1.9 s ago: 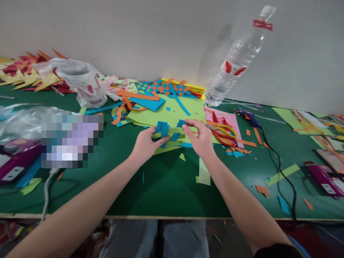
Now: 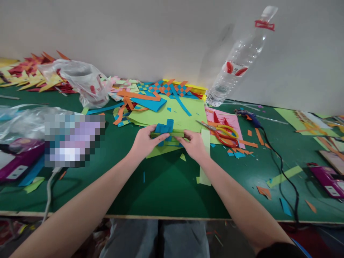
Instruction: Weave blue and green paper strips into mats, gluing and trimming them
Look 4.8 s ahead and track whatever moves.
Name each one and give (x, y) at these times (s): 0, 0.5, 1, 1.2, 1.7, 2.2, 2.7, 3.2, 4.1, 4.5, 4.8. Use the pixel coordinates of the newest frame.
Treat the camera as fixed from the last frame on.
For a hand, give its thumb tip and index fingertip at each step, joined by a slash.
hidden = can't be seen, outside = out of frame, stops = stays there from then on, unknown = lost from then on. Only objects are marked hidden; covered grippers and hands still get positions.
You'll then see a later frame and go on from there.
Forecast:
blue and green woven paper mat: (167, 134) (168, 133) (170, 130) (171, 123) (172, 127) (171, 128) (173, 133) (172, 143) (168, 139) (166, 136) (167, 136)
left hand: (170, 134)/(167, 130) (166, 132)/(162, 137) (167, 124)/(166, 126) (166, 116)/(167, 118) (167, 121)/(166, 122) (165, 120)/(165, 122) (161, 118)/(167, 123) (175, 135)/(173, 134) (167, 126)/(166, 126) (162, 122)/(161, 122) (165, 124)/(163, 123)
right hand: (175, 135)/(177, 141) (176, 135)/(174, 134) (179, 128)/(183, 137) (181, 122)/(186, 130) (179, 127)/(178, 127) (179, 128)/(178, 128) (181, 130)/(181, 129) (180, 140)/(180, 139) (178, 141)/(180, 137) (175, 146)/(184, 149) (176, 144)/(183, 149)

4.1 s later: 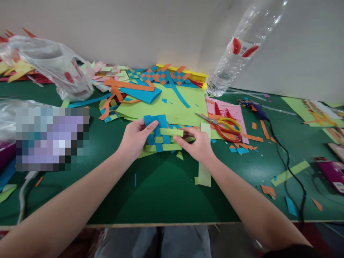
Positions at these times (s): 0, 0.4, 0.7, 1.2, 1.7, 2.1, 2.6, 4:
left hand: (159, 121)/(159, 121) (153, 116)/(154, 115) (157, 119)/(156, 118) (154, 117)/(153, 115) (161, 124)/(157, 121) (161, 125)/(155, 119) (158, 123)/(153, 119) (164, 129)/(159, 124)
right hand: (173, 139)/(176, 133) (170, 144)/(180, 147) (171, 142)/(179, 147) (173, 140)/(179, 138) (174, 137)/(181, 144) (174, 138)/(180, 144) (179, 135)/(176, 129) (179, 136)/(174, 134)

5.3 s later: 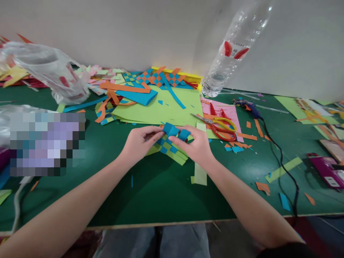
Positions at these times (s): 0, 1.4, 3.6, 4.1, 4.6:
blue and green woven paper mat: (171, 143) (174, 150) (174, 153) stops
left hand: (164, 133)/(165, 132) (166, 138)/(161, 141) (96, 85)/(94, 91) (111, 89)/(107, 86) (166, 136)/(168, 129)
right hand: (168, 138)/(173, 134) (172, 136)/(175, 140) (170, 137)/(175, 143) stops

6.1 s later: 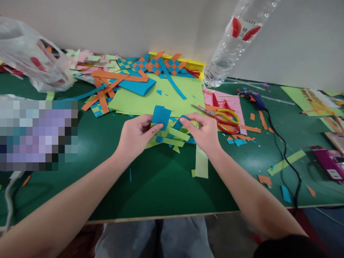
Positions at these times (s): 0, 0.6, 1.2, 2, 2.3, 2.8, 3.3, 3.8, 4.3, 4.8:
blue and green woven paper mat: (169, 129) (172, 133) (169, 136) (165, 132) (163, 129) (163, 126) (164, 124) (161, 124) (159, 124) (159, 126)
left hand: (164, 124)/(164, 120) (168, 130)/(166, 125) (174, 137)/(173, 131) (167, 130)/(162, 131) (164, 126)/(161, 128) (160, 122)/(154, 114) (169, 137)/(164, 127) (167, 132)/(162, 126) stops
right hand: (179, 120)/(179, 122) (182, 119)/(183, 121) (175, 131)/(174, 131) (173, 138)/(173, 123) (174, 131)/(173, 129) (175, 127)/(173, 128) (177, 125)/(174, 124) (171, 133)/(177, 134) (172, 131)/(181, 137) (174, 132)/(182, 138)

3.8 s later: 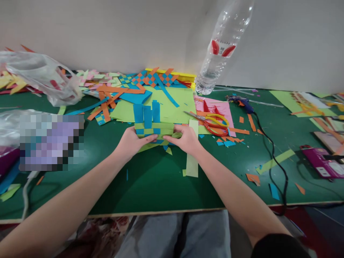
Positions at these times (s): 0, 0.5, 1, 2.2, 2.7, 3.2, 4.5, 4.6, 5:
blue and green woven paper mat: (154, 129) (152, 129) (153, 131) (153, 130) (156, 135) (155, 133) (151, 132) (152, 134) (153, 138)
left hand: (159, 136)/(156, 131) (158, 137)/(154, 132) (157, 135)/(155, 132) (158, 133)/(155, 133) (161, 140)/(156, 137) (159, 138)/(155, 135) (154, 130)/(150, 129) (156, 132)/(152, 130) (157, 134)/(155, 134)
right hand: (162, 137)/(169, 137) (163, 135)/(173, 140) (165, 136)/(173, 141) (166, 137)/(171, 139) (167, 134)/(166, 135) (168, 133)/(167, 133) (165, 138)/(164, 131) (163, 139)/(161, 132) (164, 139)/(161, 138)

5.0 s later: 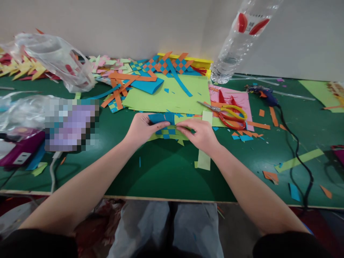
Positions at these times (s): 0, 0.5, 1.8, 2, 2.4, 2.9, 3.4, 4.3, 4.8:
blue and green woven paper mat: (166, 127) (167, 129) (178, 126) (180, 130) (180, 132) (182, 127) (184, 124) stops
left hand: (170, 123)/(168, 123) (170, 123)/(164, 127) (173, 124)/(167, 119) (174, 127)/(170, 122) (174, 126)/(171, 123) (175, 127)/(172, 119) (175, 132)/(171, 113) (176, 128)/(171, 114) (174, 128)/(171, 114)
right hand: (177, 129)/(173, 127) (176, 131)/(172, 131) (181, 119)/(185, 128) (179, 121)/(183, 123) (181, 120)/(183, 124) (186, 114)/(188, 121) (191, 110)/(191, 116) stops

